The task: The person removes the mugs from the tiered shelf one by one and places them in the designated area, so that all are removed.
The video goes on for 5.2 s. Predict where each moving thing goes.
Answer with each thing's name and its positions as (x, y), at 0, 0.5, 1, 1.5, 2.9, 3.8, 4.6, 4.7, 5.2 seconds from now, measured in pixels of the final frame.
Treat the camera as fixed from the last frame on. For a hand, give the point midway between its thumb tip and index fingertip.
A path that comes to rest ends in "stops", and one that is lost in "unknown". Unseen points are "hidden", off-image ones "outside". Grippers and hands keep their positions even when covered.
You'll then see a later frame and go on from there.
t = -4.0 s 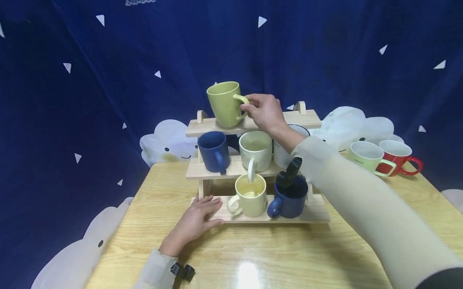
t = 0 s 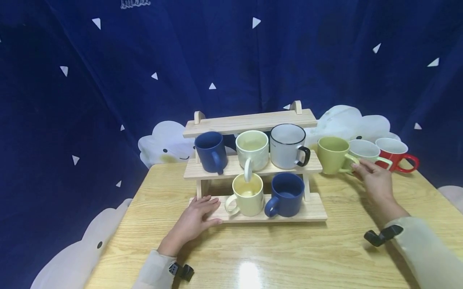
white enamel mug with black rim: (288, 146) (288, 146) (288, 146) (288, 146) (288, 146) (288, 146) (291, 147) (292, 148) (301, 149)
right hand: (354, 161) (355, 165) (356, 167) (357, 167) (325, 158) (305, 154) (313, 148) (315, 148) (327, 147)

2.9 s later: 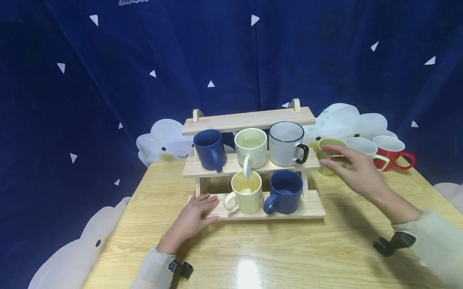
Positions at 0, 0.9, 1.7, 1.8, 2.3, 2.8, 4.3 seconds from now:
white enamel mug with black rim: (287, 144) (286, 144) (289, 145) (290, 146) (299, 147) (325, 141) hidden
right hand: (323, 155) (303, 151) (311, 146) (314, 145) (325, 144) (353, 139) unknown

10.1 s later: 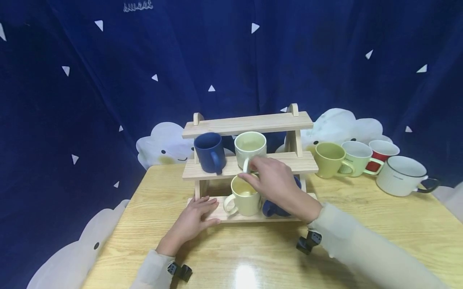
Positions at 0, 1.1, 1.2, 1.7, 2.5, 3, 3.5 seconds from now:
pale cream-green embossed mug: (250, 150) (251, 151) (251, 151) (254, 151) (274, 145) (302, 140) (333, 140)
right hand: (247, 173) (270, 161) (271, 161) (278, 159) (304, 150) (333, 147) (368, 149)

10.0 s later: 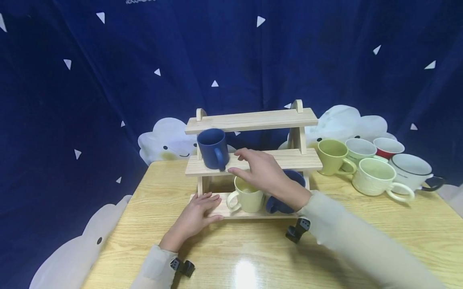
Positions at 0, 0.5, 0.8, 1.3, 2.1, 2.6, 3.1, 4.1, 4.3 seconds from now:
tall navy blue mug: (213, 149) (213, 149) (212, 149) (214, 149) (220, 147) (233, 143) (255, 140) (307, 142) (314, 144)
right hand: (234, 161) (221, 158) (220, 157) (223, 157) (238, 149) (256, 141) (279, 139) (333, 145) (341, 148)

